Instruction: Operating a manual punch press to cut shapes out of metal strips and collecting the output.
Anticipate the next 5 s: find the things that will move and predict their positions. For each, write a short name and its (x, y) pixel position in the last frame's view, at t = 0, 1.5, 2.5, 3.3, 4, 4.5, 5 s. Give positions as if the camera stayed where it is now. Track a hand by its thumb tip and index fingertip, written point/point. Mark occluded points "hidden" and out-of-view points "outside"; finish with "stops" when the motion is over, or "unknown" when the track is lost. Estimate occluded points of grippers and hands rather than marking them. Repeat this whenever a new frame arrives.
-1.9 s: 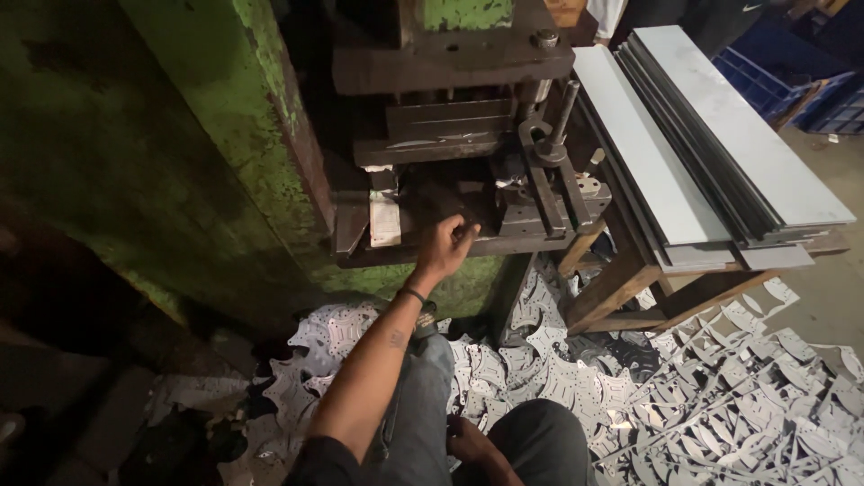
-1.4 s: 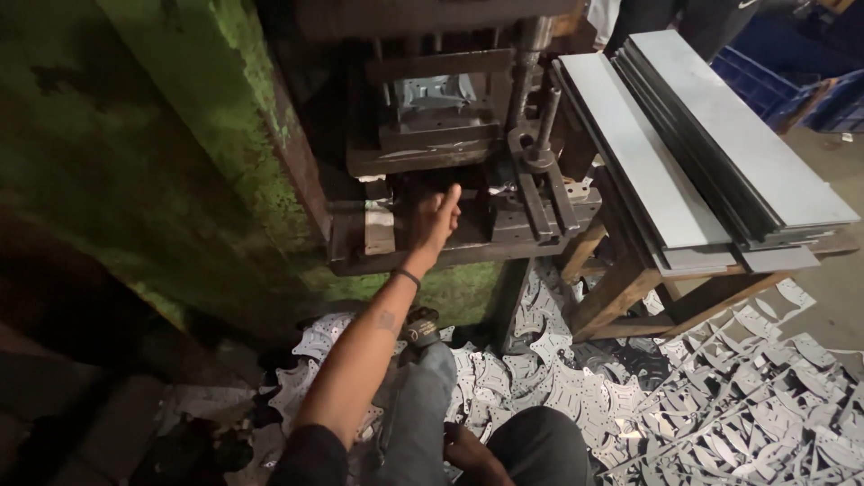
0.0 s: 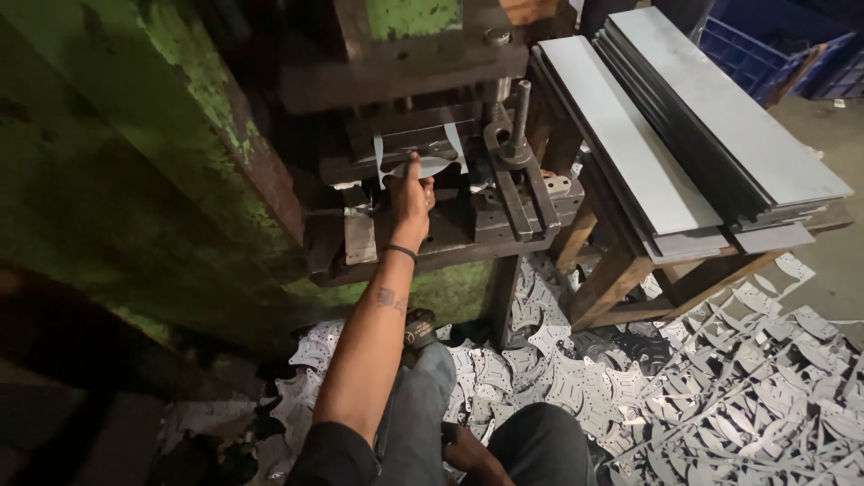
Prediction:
punched metal strip: (419, 157) (418, 168) (417, 164) (429, 230) stops
left hand: (414, 152)/(416, 168) (425, 228)/(434, 244) (426, 205)/(438, 226) (446, 313)/(465, 331) stops
right hand: (433, 446)/(427, 433) (430, 441)/(427, 429) (435, 446)/(425, 435) (433, 444)/(430, 436) outside/(420, 475) unknown

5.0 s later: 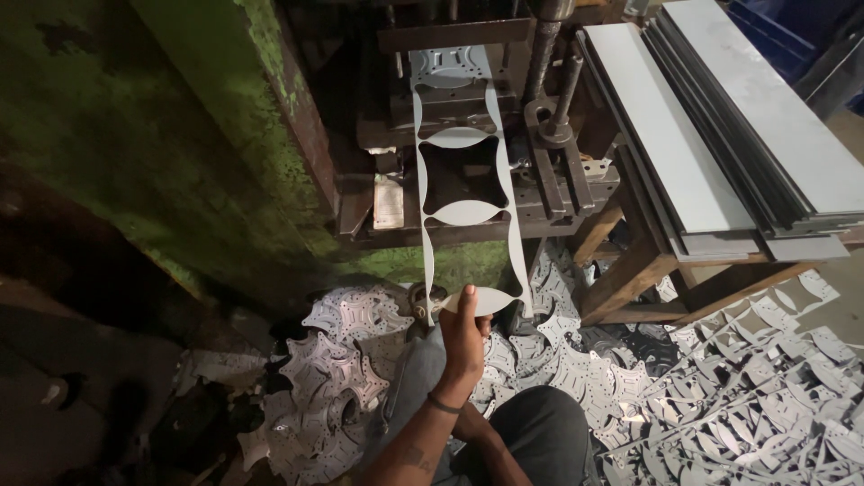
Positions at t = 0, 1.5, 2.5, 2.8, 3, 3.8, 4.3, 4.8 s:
punched metal strip: (466, 200) (476, 221) (471, 219) (471, 219) (478, 212) (468, 232) (466, 233) (453, 239)
left hand: (468, 288)/(485, 307) (491, 387)/(508, 410) (494, 396)/(508, 424) (493, 391)/(508, 413) (503, 415)/(520, 418) (424, 353)/(471, 342) (426, 350)/(453, 335) (423, 364)/(446, 339)
right hand: (439, 485)/(429, 458) (435, 424)/(424, 417) (535, 373)/(502, 364) (594, 403)/(542, 344) (594, 407)/(551, 348) (559, 428)/(548, 365) (569, 410)/(546, 363) (574, 420)/(536, 374)

